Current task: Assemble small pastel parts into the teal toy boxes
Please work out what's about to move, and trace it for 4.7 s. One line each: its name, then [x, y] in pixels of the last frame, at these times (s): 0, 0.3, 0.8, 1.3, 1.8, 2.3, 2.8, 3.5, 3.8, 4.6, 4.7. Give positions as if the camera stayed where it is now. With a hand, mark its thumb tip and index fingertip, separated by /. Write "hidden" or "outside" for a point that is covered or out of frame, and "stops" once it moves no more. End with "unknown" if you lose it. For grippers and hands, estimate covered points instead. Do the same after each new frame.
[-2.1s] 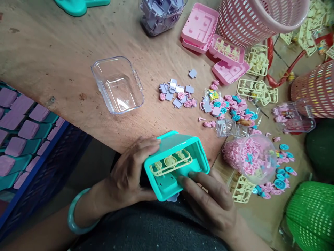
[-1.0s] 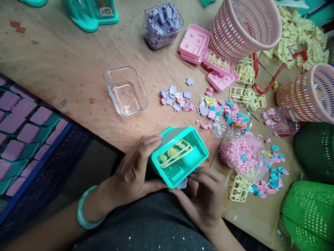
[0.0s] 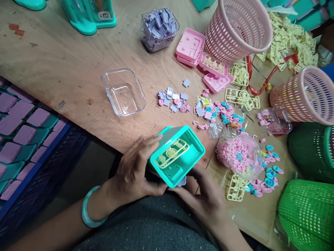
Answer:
teal toy box: [177, 155] [177, 157] [176, 157] [174, 151] [172, 153] [165, 153] [166, 150] [166, 153] [164, 149] [174, 149] [170, 150]
lavender toy drawer insert: [182, 182] [181, 184] [179, 182] [176, 178] [178, 186] [171, 170] [177, 173] [188, 176] [191, 176] [221, 157] [220, 156]
left hand: [171, 181]/[163, 143] [176, 185]/[160, 143] [170, 182]/[158, 139] [164, 177]/[155, 135] [159, 169]/[154, 136] [157, 190]/[169, 121] [158, 177]/[173, 115] [154, 171]/[169, 126] [153, 170]/[165, 123] [161, 176]/[178, 111] [160, 175]/[175, 112]
right hand: [177, 183]/[184, 169] [187, 182]/[186, 165] [184, 178]/[180, 166] [179, 177]/[191, 161] [192, 190]/[193, 185] [165, 176]/[169, 169] [173, 177]/[174, 175] [185, 182]/[183, 177] [195, 181]/[192, 175] [219, 169]/[231, 154] [217, 166]/[231, 150]

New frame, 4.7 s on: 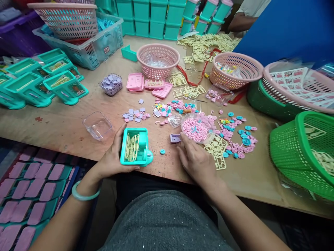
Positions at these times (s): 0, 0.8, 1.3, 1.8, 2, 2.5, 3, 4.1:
teal toy box: [135, 147] [131, 151] [136, 150] [138, 151] [139, 152] [138, 155] [142, 158] [142, 159]
lavender toy drawer insert: [175, 138] [157, 154] [157, 153] [156, 157] [157, 160] [156, 162] [158, 164] [159, 168]
left hand: [138, 168]/[125, 123] [134, 165]/[121, 128] [141, 165]/[125, 129] [144, 171]/[126, 130] [146, 175]/[125, 132] [146, 179]/[125, 134] [148, 184]/[128, 136] [150, 183]/[128, 137]
right hand: [179, 146]/[178, 130] [160, 160]/[157, 151] [157, 160]/[153, 149] [157, 164]/[150, 150] [158, 166]/[152, 151] [156, 169]/[151, 154] [158, 170]/[156, 157] [161, 171]/[154, 160]

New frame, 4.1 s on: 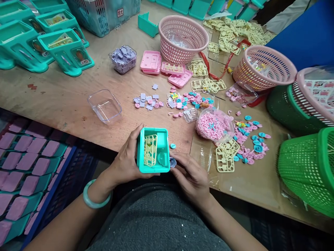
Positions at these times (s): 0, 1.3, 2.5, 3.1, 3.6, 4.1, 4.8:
lavender toy drawer insert: [173, 163] [175, 160] [173, 159] [171, 160] [172, 163] [173, 164] [160, 168]
left hand: [158, 177]/[143, 124] [155, 171]/[141, 124] [150, 170]/[139, 123] [153, 174]/[145, 124] [155, 176]/[144, 126] [155, 177]/[144, 127] [161, 173]/[131, 141]
right hand: [173, 167]/[169, 155] [172, 169]/[173, 155] [173, 165]/[171, 152] [171, 165]/[170, 151] [172, 171]/[170, 156] [171, 171]/[170, 158] [164, 170]/[161, 164]

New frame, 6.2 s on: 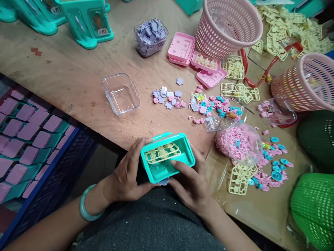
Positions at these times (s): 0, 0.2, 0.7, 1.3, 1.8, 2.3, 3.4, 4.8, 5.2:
teal toy box: [168, 158] [167, 157] [169, 158] [163, 146] [158, 141] [151, 137] [136, 138] [158, 145] [158, 140]
lavender toy drawer insert: [164, 182] [163, 183] [164, 181] [159, 162] [153, 146] [150, 145] [128, 140] [170, 155] [168, 149]
small pink round knob: hidden hidden hidden hidden hidden hidden [168, 131] [174, 163] [174, 158]
left hand: [160, 183]/[146, 141] [158, 182]/[146, 141] [156, 178]/[147, 140] [156, 169]/[142, 124] [157, 149]/[147, 125] [144, 144]/[131, 124] [115, 138]/[121, 131] [163, 160]/[146, 133] [160, 151]/[147, 124]
right hand: [169, 176]/[172, 159] [169, 176]/[169, 163] [168, 175]/[169, 162] [165, 164]/[172, 138] [158, 146]/[161, 117] [198, 157]/[192, 154] [169, 130]/[163, 132] [183, 168]/[174, 169] [184, 167]/[180, 163]

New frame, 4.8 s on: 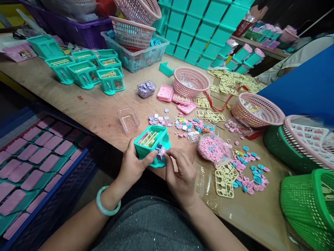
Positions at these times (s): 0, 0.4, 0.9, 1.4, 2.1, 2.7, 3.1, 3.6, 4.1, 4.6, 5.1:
teal toy box: [153, 145] [153, 143] [153, 141] [169, 154] [204, 166] [177, 156] [172, 155] [164, 152] [155, 149] stops
lavender toy drawer insert: [161, 151] [160, 149] [158, 151] [160, 150] [195, 158] [175, 152] [168, 152] [161, 148] [149, 146] [152, 147] [154, 148]
small pink round knob: [162, 152] [162, 149] [162, 152] [159, 152] [195, 160] [177, 153] [169, 153] [162, 150] [150, 147] [153, 148] [156, 149]
small orange toy figure: [206, 130] [206, 130] hidden hidden hidden [191, 146] [180, 153] [172, 149] [163, 147] [164, 148] [165, 148]
small clear plastic window cover: hidden hidden hidden hidden hidden hidden [200, 135] [192, 132] [192, 136] [187, 140] [180, 144]
left hand: [156, 153]/[146, 139] [154, 148]/[146, 134] [156, 150]/[146, 134] [163, 142]/[161, 135] [197, 147]/[196, 148] [172, 144]/[168, 145] [164, 144]/[163, 146] [157, 141]/[156, 143] [146, 139]/[147, 140] [147, 139]/[147, 141] [151, 140]/[148, 141]
right hand: [168, 156]/[162, 155] [168, 154]/[166, 152] [167, 155]/[163, 158] [219, 181]/[214, 179] [222, 129]/[216, 126] [196, 151]/[197, 147] [202, 154]/[199, 147] [196, 137]/[190, 131] [192, 139]/[187, 137] [191, 144]/[191, 144] [182, 144]/[180, 146]

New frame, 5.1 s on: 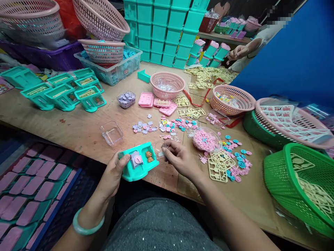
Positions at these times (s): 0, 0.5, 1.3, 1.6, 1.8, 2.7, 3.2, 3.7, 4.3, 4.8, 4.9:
teal toy box: [138, 161] [140, 161] [139, 162] [139, 161] [139, 158] [150, 162] [186, 154] [185, 142] [144, 145] stops
lavender toy drawer insert: [137, 159] [138, 159] [136, 160] [136, 159] [134, 155] [141, 162] [177, 153] [179, 146] [139, 153] [141, 156] [141, 158]
small pink round knob: [138, 160] [140, 160] [137, 160] [137, 160] [134, 156] [141, 164] [176, 155] [179, 148] [140, 156] [142, 160] [141, 160]
small orange toy figure: [149, 156] [150, 156] [149, 155] [149, 155] [147, 153] [160, 159] [197, 156] [195, 143] [154, 146] hidden hidden
small clear plastic window cover: [161, 150] [162, 152] [149, 156] [149, 157] [148, 155] [159, 162] [193, 158] [194, 146] [154, 147] [153, 149] [153, 150]
pink rectangular toy lid: [162, 103] [162, 103] [162, 103] [162, 103] [162, 103] [162, 103] [162, 103] [162, 103] [159, 100] [179, 102] [184, 102]
left hand: [130, 153]/[132, 153] [131, 153]/[133, 153] [130, 154]/[133, 151] [129, 153]/[132, 151] [128, 150]/[133, 150] [139, 145]/[146, 144] [185, 135]/[175, 133] [179, 132]/[175, 125] [135, 142]/[134, 133] [138, 146]/[134, 136] [138, 146]/[133, 138]
right hand: [162, 149]/[162, 152] [164, 151]/[163, 154] [151, 156]/[151, 145] [147, 152]/[144, 143] [147, 150]/[144, 142] [162, 161]/[160, 140] [239, 148]/[229, 136] [219, 122]/[213, 121] [168, 102]/[163, 99] [189, 101]/[186, 99] [193, 99]/[191, 98]

